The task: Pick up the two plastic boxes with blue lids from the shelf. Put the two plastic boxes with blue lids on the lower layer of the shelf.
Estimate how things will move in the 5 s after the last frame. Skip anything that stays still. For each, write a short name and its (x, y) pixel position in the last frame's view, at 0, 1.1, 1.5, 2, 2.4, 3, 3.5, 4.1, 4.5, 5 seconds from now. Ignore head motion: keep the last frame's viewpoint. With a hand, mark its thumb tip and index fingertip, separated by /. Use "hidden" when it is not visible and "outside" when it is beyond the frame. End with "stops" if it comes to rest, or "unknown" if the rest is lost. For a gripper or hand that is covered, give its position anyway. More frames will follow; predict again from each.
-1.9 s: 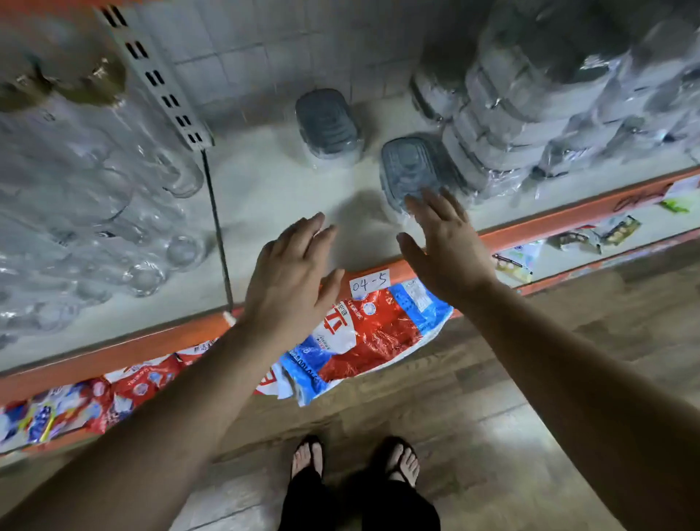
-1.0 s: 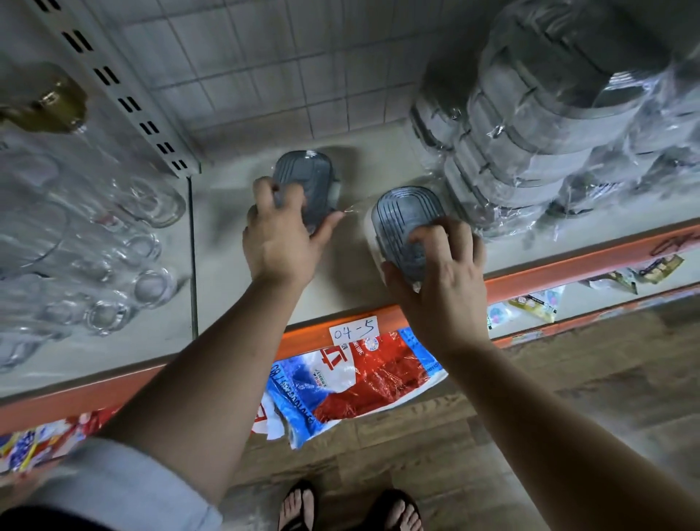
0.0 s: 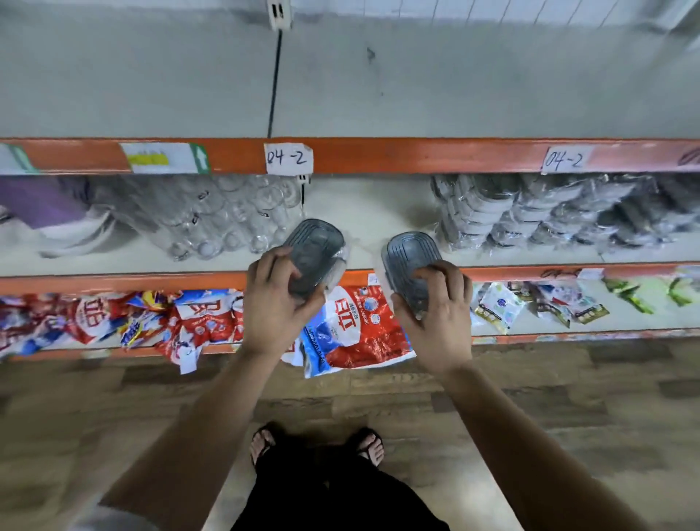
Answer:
blue-lidded plastic box: (315, 255) outside outside outside outside outside outside stops
blue-lidded plastic box: (412, 268) (80, 132) (41, 73) outside outside outside outside outside outside outside
left hand: (320, 284)/(296, 277) outside outside outside outside outside outside outside outside outside
right hand: (398, 293)/(415, 277) (71, 155)/(110, 134) (54, 95)/(61, 78) outside/(5, 59) outside outside outside outside outside outside

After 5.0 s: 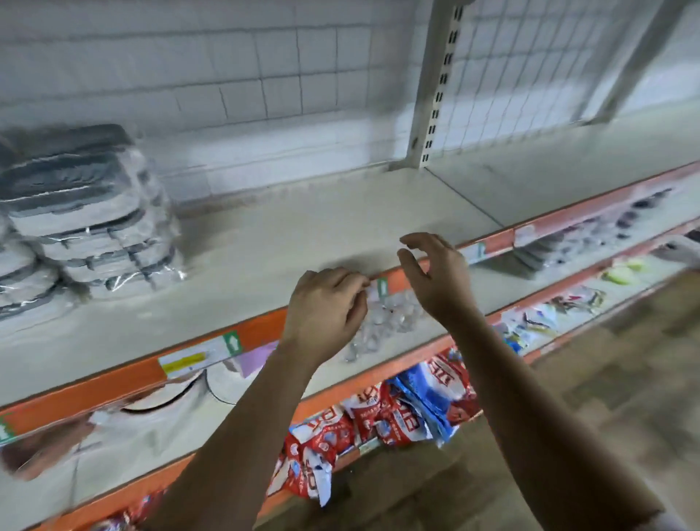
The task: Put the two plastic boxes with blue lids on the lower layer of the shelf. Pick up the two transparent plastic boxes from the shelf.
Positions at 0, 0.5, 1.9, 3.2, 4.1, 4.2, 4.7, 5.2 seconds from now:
transparent plastic box: hidden hidden (568, 218) (601, 242) (570, 240) (536, 236) (404, 216) (281, 214)
transparent plastic box: hidden (539, 221) (539, 221) (572, 228) (576, 226) (559, 217) (443, 198) (375, 205)
left hand: (359, 291)/(361, 290) (582, 305)/(567, 299) (583, 235)/(567, 216) (619, 255)/(601, 249) (597, 261)/(568, 253) (563, 251)/(532, 246) (436, 226)/(394, 220) (272, 228)/(271, 209)
right hand: (404, 253)/(402, 245) (621, 286)/(614, 274) (620, 243)/(619, 230) (624, 242)/(630, 233) (655, 242)/(653, 225) (634, 233)/(628, 215) (486, 207)/(469, 186) (383, 214)/(394, 195)

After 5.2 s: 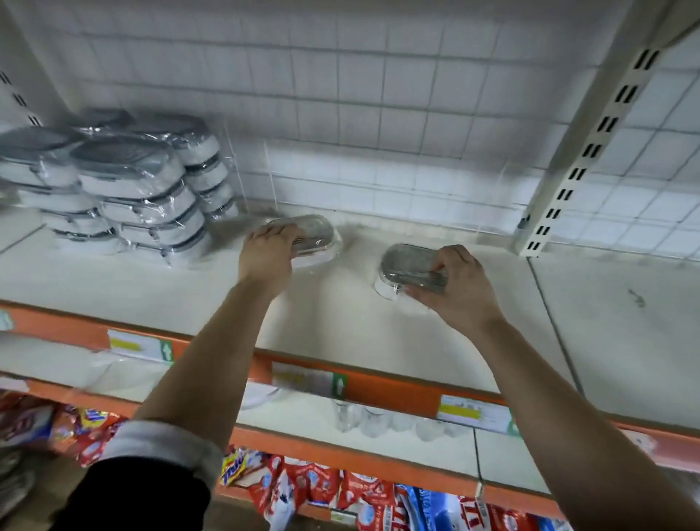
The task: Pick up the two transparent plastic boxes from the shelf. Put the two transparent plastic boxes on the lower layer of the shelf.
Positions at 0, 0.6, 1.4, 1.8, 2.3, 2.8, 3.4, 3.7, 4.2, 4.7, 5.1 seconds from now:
transparent plastic box: (304, 241) (269, 212) (269, 223) stops
transparent plastic box: (413, 274) (356, 257) (265, 190) stops
transparent plastic box: hidden hidden hidden hidden hidden hidden (637, 391) (637, 391) (637, 391) (652, 410) (665, 442)
left hand: (284, 251)/(296, 232) (276, 223)/(269, 209) (219, 264)/(225, 266) (230, 267)/(235, 268) (354, 327)/(358, 321) outside outside outside outside outside outside
right hand: (402, 291)/(432, 274) (343, 269)/(370, 259) (254, 204)/(272, 190) (262, 203)/(278, 188) (428, 309)/(438, 295) outside outside outside outside outside outside

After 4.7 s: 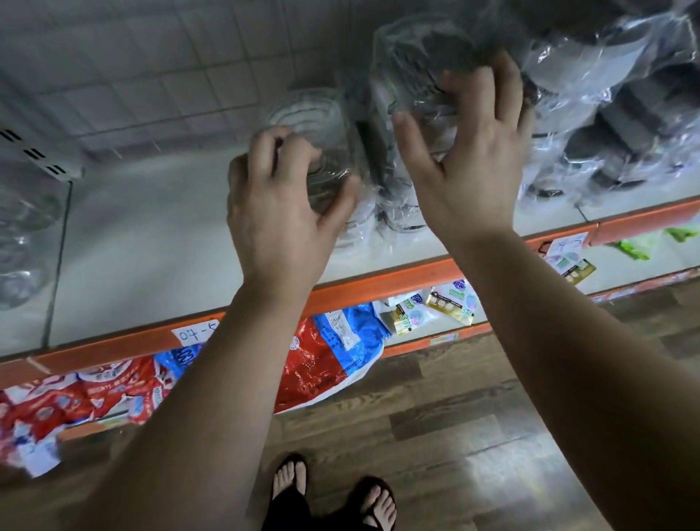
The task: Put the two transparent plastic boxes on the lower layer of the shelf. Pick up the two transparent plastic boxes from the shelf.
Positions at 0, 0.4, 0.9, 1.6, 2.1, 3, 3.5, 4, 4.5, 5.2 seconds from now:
transparent plastic box: (312, 151) (289, 185) (220, 311) hidden hidden hidden hidden hidden hidden hidden
transparent plastic box: (427, 77) (429, 125) (410, 251) hidden hidden hidden hidden hidden hidden hidden
left hand: (345, 178)/(309, 164) (326, 231)/(281, 213) outside unknown
right hand: (407, 112)/(443, 93) (413, 173)/(453, 159) (379, 469)/(476, 374) unknown

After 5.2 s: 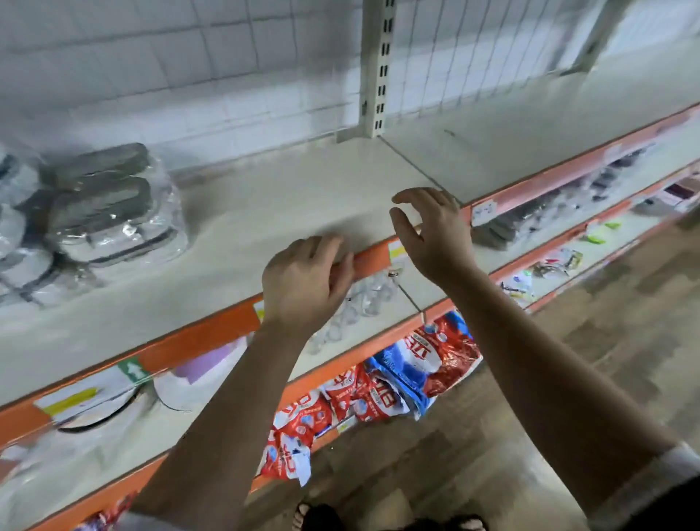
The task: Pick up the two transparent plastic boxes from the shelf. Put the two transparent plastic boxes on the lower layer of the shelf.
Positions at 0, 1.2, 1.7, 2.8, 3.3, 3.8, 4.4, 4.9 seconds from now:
transparent plastic box: hidden (451, 217) (451, 217) (460, 245) (501, 268) (480, 254) (316, 261) (282, 240)
transparent plastic box: hidden (568, 197) (568, 197) (581, 188) (651, 200) (682, 185) (488, 198) (357, 179)
left hand: (340, 250)/(333, 246) (579, 236)/(560, 229) (549, 213)/(527, 207) (552, 231)/(538, 232) (616, 244)/(597, 245) (619, 243)/(607, 238) (409, 263)/(379, 262) (329, 221)/(285, 228)
right hand: (398, 209)/(395, 204) (618, 227)/(609, 222) (593, 218)/(582, 214) (560, 202)/(565, 196) (621, 222)/(620, 216) (644, 211)/(647, 194) (489, 206)/(473, 190) (347, 188)/(356, 176)

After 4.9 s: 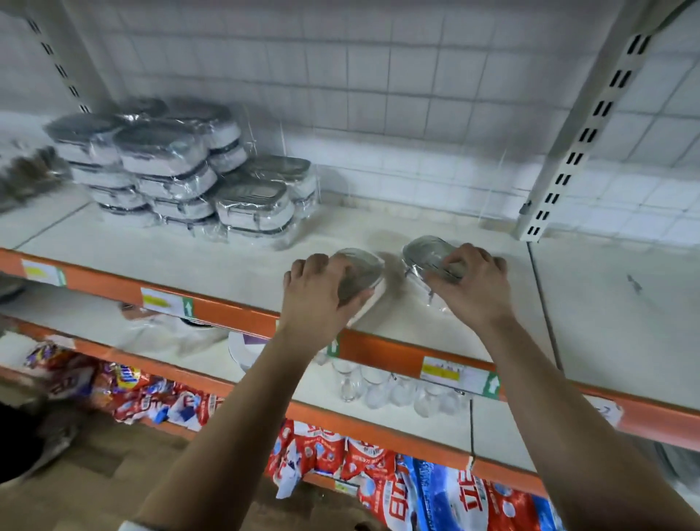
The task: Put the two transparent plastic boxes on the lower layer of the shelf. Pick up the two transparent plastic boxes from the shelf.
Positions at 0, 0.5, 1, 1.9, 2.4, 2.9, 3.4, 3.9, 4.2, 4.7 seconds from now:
transparent plastic box: (355, 281) (306, 190) (302, 172) (283, 155) (261, 145) (261, 145) (261, 145) (261, 145) hidden hidden
transparent plastic box: (434, 268) (387, 245) (335, 240) (333, 241) (263, 177) (231, 176) (229, 176) (229, 176) hidden hidden
left hand: (369, 290)/(342, 272) (293, 191)/(278, 172) (287, 166)/(285, 147) (279, 157)/(284, 142) (209, 228)/(213, 231) (201, 236)/(203, 242) (206, 238)/(207, 244) (359, 354)/(369, 342) outside outside
right hand: (424, 271)/(445, 265) (385, 252)/(405, 235) (336, 252)/(362, 237) (328, 258)/(355, 243) (258, 194)/(291, 175) (230, 181)/(245, 167) (244, 190)/(258, 169) (415, 361)/(434, 345) outside outside

